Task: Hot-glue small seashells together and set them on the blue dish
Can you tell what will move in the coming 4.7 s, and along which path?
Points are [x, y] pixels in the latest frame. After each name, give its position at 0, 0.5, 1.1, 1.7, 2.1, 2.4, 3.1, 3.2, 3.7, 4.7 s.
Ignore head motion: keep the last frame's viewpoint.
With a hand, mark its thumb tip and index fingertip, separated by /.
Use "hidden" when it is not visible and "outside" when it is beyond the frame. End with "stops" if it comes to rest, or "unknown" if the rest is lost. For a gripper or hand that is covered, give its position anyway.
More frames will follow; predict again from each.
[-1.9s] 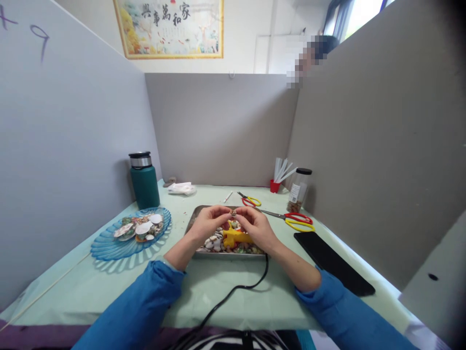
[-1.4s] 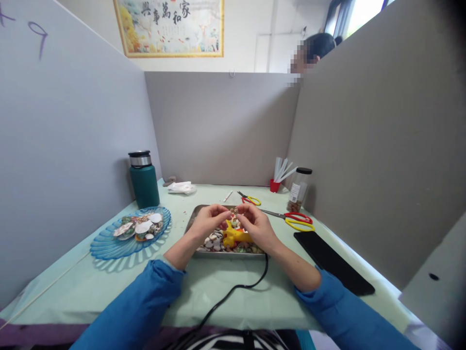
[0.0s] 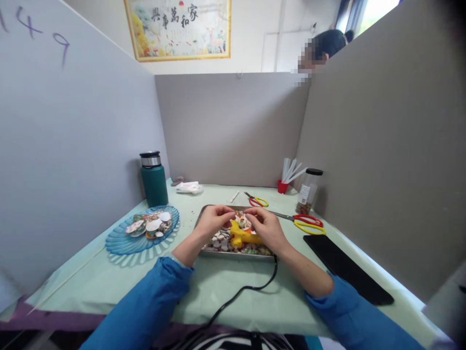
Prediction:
yellow hot glue gun: [241, 235] [241, 235] [241, 235] [240, 234] [255, 201] stops
small glued seashell cluster: [237, 213] [152, 207] hidden hidden hidden hidden hidden hidden hidden hidden
small gray-brown seashell: hidden hidden hidden hidden hidden hidden hidden [224, 222] [237, 221] [240, 218]
left hand: [237, 212]/[236, 215] [150, 206]/[148, 208] [137, 202]/[136, 201] [210, 222]/[215, 221] [218, 227]/[223, 228] [220, 228]/[222, 230] [219, 232]/[222, 233] [221, 228]/[223, 229] [238, 224]/[237, 225] [240, 222]/[238, 221]
right hand: [248, 214]/[245, 215] [247, 215]/[244, 216] [246, 216]/[244, 217] [250, 241]/[248, 232] [254, 209]/[253, 213] [253, 208]/[255, 215] [252, 208]/[256, 217] [253, 207]/[255, 216] [244, 220]/[246, 218] [245, 218]/[246, 215]

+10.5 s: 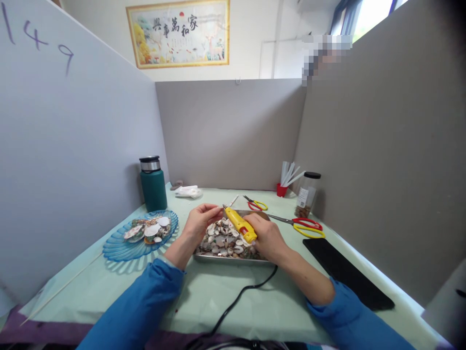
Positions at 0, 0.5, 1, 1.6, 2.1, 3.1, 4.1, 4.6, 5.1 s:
yellow hot glue gun: [241, 226] [241, 226] [243, 223] [244, 236] stops
small gray-brown seashell: [222, 207] [222, 207] [221, 208] [223, 210] [238, 216] [244, 218] stops
left hand: [221, 209]/[218, 208] [222, 209]/[219, 209] [219, 208]/[216, 207] [224, 211]/[221, 211] [235, 219]/[233, 220] [211, 226]/[215, 228] [209, 227]/[216, 227] [213, 221]/[215, 220] [218, 218]/[216, 219]
right hand: [251, 233]/[241, 223] [250, 234]/[240, 223] [254, 232]/[246, 224] [249, 240]/[248, 230] [238, 217]/[237, 218] [245, 219]/[243, 221] stops

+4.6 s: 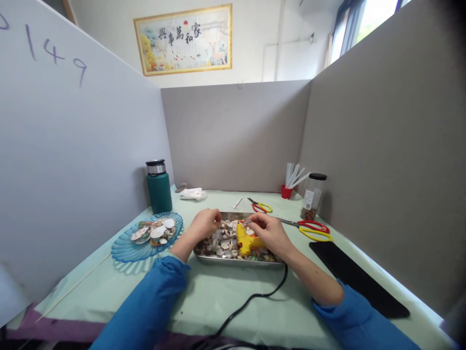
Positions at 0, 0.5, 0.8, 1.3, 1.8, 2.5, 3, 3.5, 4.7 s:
small white seashell: hidden hidden [228, 215] [237, 216] [239, 218] [242, 216] [245, 216] stops
left hand: [217, 223]/[219, 222] [221, 220]/[220, 221] [228, 214]/[228, 223] [237, 217]/[238, 221] [241, 222]/[238, 218] [242, 220]/[239, 218] [244, 220]/[243, 219] [246, 221]/[245, 222] [244, 220]/[244, 215]

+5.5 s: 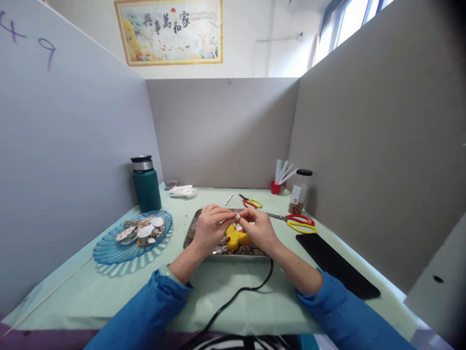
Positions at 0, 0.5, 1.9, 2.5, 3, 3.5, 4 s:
left hand: [235, 219]/[239, 217] [237, 219]/[239, 212] [209, 220]/[212, 223] [206, 222]/[209, 225] [197, 231]/[203, 233] [220, 241]/[224, 240] [229, 219]/[229, 212]

